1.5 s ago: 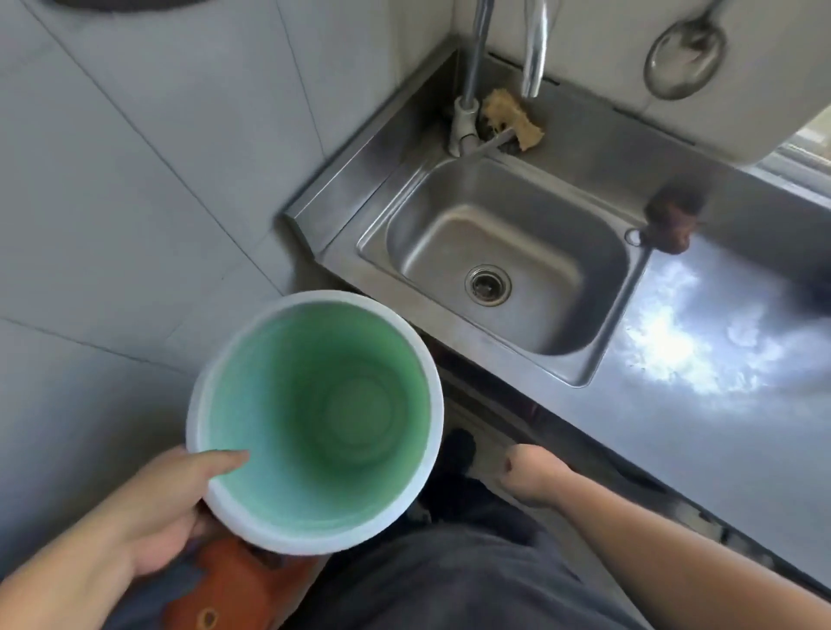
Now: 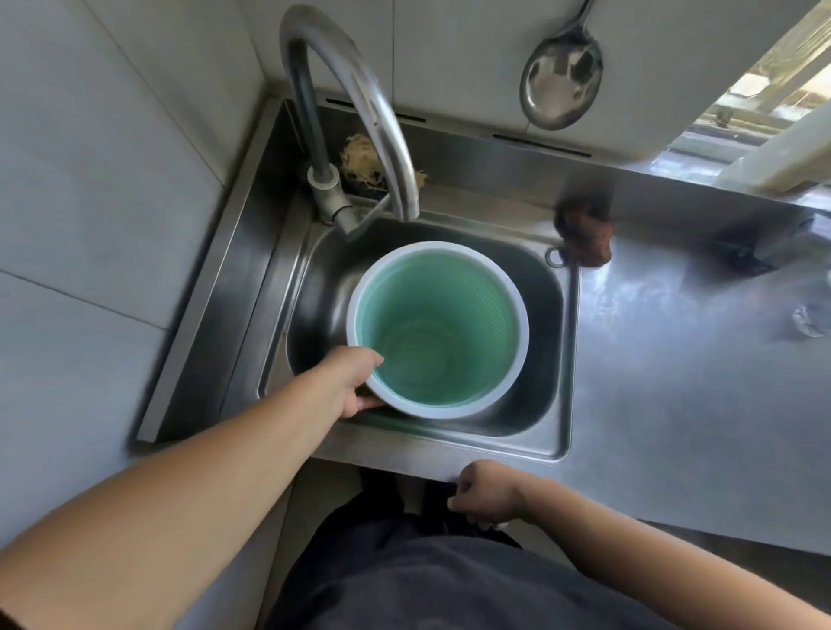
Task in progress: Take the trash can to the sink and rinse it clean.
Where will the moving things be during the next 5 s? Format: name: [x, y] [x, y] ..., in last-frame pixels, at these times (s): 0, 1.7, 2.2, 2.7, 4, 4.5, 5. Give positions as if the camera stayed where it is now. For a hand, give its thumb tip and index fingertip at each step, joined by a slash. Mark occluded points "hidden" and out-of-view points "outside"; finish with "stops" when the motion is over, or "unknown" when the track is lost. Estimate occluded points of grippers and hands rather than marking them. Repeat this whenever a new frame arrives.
metal faucet lever handle: [371, 216] [373, 235] [372, 234] [373, 235] [373, 228] [369, 216] [368, 214]
left hand: [380, 364]/[385, 358] [323, 309]/[337, 330] [322, 309]/[338, 331] [323, 310]/[339, 333] [324, 309]/[339, 329] stops
right hand: [457, 504]/[469, 521] [404, 228]/[399, 231] [407, 228]/[400, 235] [405, 229]/[401, 231] [400, 227]/[395, 226] [396, 204]/[391, 203] [404, 215]/[409, 210]

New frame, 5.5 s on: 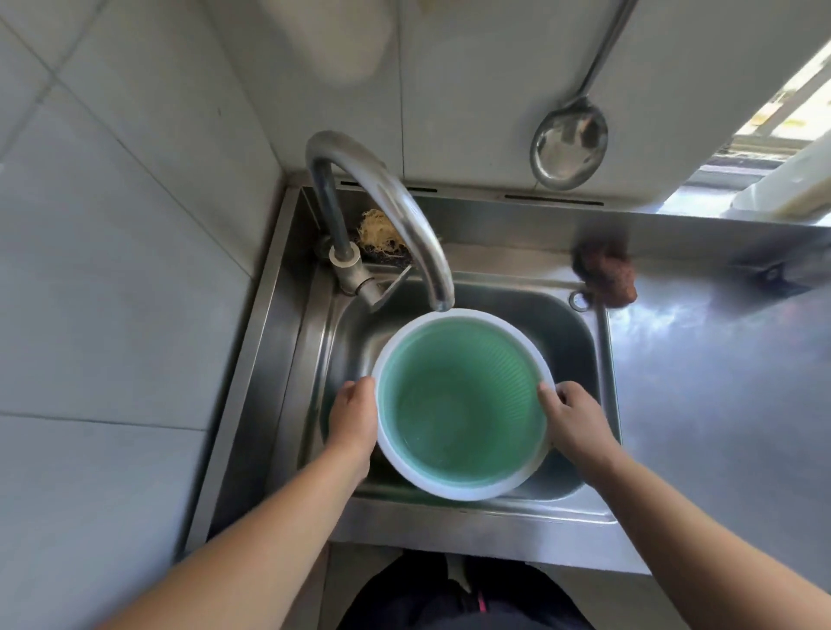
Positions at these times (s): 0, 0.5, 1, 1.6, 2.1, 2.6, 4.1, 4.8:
green trash can with white rim: [464, 404] [518, 380] [513, 401] [499, 399] [467, 377] [474, 375] [505, 383] [561, 424]
left hand: [373, 386]/[383, 400] [412, 327]/[429, 347] [397, 354]/[415, 367] [385, 365]/[406, 377] [356, 349]/[377, 361] [369, 358]/[386, 369] [386, 383]/[391, 361] [433, 429]/[444, 420]
right hand: [542, 381]/[544, 406] [621, 358]/[601, 385] [618, 370]/[601, 391] [598, 356]/[593, 385] [566, 335]/[572, 363] [568, 324]/[570, 349] [594, 305]/[568, 291] [570, 283]/[575, 292]

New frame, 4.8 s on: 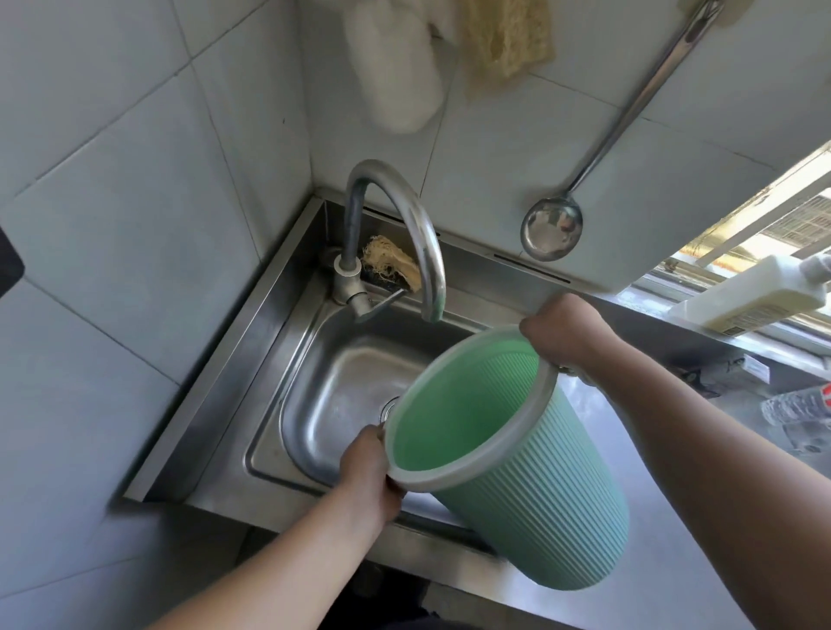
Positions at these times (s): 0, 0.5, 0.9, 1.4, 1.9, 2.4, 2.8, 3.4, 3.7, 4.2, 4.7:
green trash can with white rim: [506, 448] [500, 458] [494, 462] [500, 462] [508, 464] [530, 477] [538, 483] [526, 457] [491, 418] [439, 410] [406, 410]
left hand: [393, 434]/[404, 428] [382, 465]/[397, 448] [382, 475]/[394, 462] [388, 484]/[391, 474] [400, 497]/[399, 485] [412, 510]/[415, 499] [418, 514]/[425, 505] [406, 481]/[410, 467] [379, 419]/[398, 416] [353, 362]/[359, 382] [343, 354]/[342, 383]
right hand: [537, 330]/[540, 338] [495, 332]/[500, 337] [479, 338]/[480, 347] [479, 336]/[478, 346] [479, 333]/[481, 337] [485, 337]/[484, 340] [489, 341]/[491, 344] [492, 322]/[497, 325] [500, 306]/[515, 323] [517, 399]/[526, 414] [482, 398]/[482, 402]

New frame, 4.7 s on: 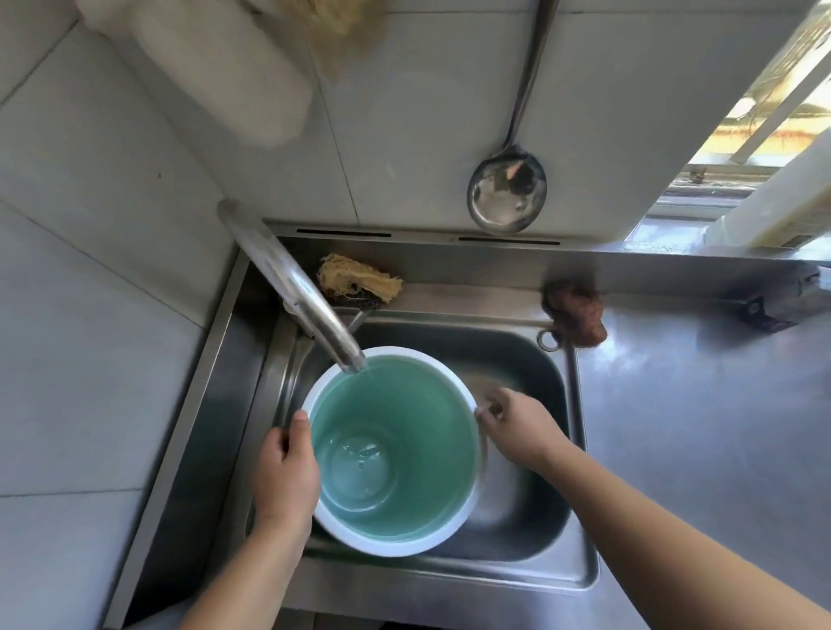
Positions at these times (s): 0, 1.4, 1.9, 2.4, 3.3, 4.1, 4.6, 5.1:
green trash can with white rim: [392, 451] [394, 448] [382, 462] [394, 452] [410, 455] [396, 455] [407, 464] [391, 463]
brown cleaning cloth: [579, 318] [419, 419] [390, 364] [340, 403] [436, 435] [375, 418] [382, 444] [320, 455]
left hand: [299, 412]/[311, 441] [304, 407]/[315, 441] [310, 415]/[319, 449] [302, 412]/[316, 440] [345, 390]/[334, 432] [323, 408]/[314, 451] [340, 419]/[324, 459] [308, 421]/[310, 456]
right hand: [481, 410]/[487, 412] [437, 399]/[416, 392] [390, 347]/[403, 355] [332, 411]/[322, 416] [444, 455]/[446, 448] [374, 431]/[368, 416] [378, 466]/[380, 439] [319, 461]/[322, 470]

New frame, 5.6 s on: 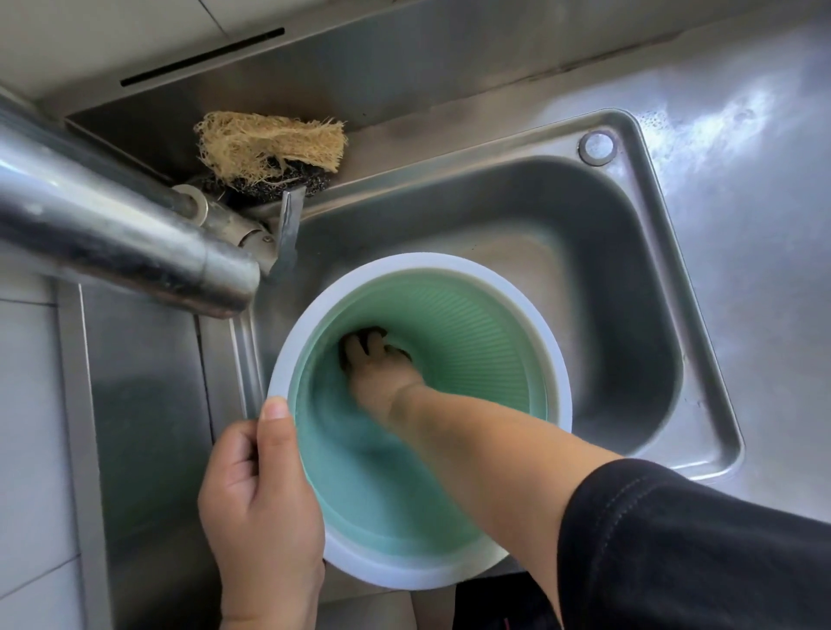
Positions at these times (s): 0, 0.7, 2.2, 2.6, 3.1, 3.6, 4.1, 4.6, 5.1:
brown cleaning cloth: [364, 343] [339, 438] [316, 371] [398, 456] [341, 400] [359, 383] [428, 376] [344, 402] [425, 363]
left hand: [264, 406]/[294, 444] [253, 415]/[291, 439] [241, 417]/[283, 444] [257, 413]/[288, 452] [271, 407]/[299, 452] [269, 433]/[294, 451] [264, 430]/[294, 456] [262, 436]/[295, 463] [266, 440]/[302, 473]
right hand: [366, 366]/[355, 331] [329, 404]/[327, 414] [319, 364]/[311, 382] [432, 466]/[433, 465] [356, 405]/[363, 400] [383, 382]/[355, 358] [418, 406]/[415, 367] [358, 422]/[347, 385] [424, 380]/[420, 342]

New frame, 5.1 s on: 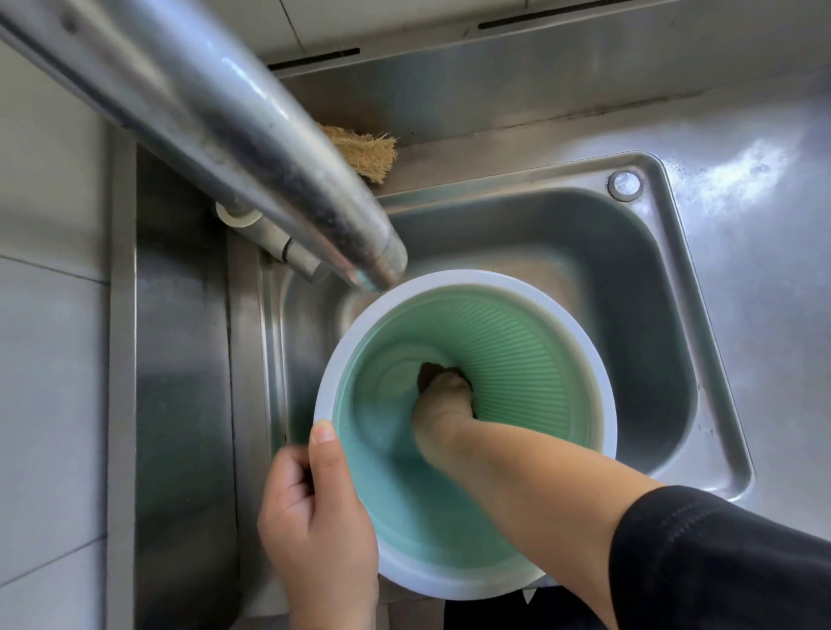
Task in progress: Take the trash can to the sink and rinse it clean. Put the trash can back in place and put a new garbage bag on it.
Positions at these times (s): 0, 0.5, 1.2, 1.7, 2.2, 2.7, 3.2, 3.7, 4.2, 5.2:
green trash can with white rim: [465, 434] [465, 428] [462, 427] [467, 416] [487, 412] [500, 449] [579, 504] outside hidden outside
brown cleaning cloth: [439, 377] [386, 461] [489, 493] [679, 98] [646, 111] [698, 137] [698, 137] hidden hidden hidden
left hand: [314, 431]/[336, 469] [313, 433]/[342, 468] [305, 426]/[340, 462] [320, 412]/[349, 457] [330, 407]/[358, 451] [351, 415]/[370, 461] [433, 429]/[408, 474] unknown
right hand: [437, 394]/[435, 356] [364, 428]/[382, 449] [483, 528]/[554, 522] [671, 119]/[701, 107] [634, 179]/[648, 125] [665, 381]/[662, 391] outside outside outside outside

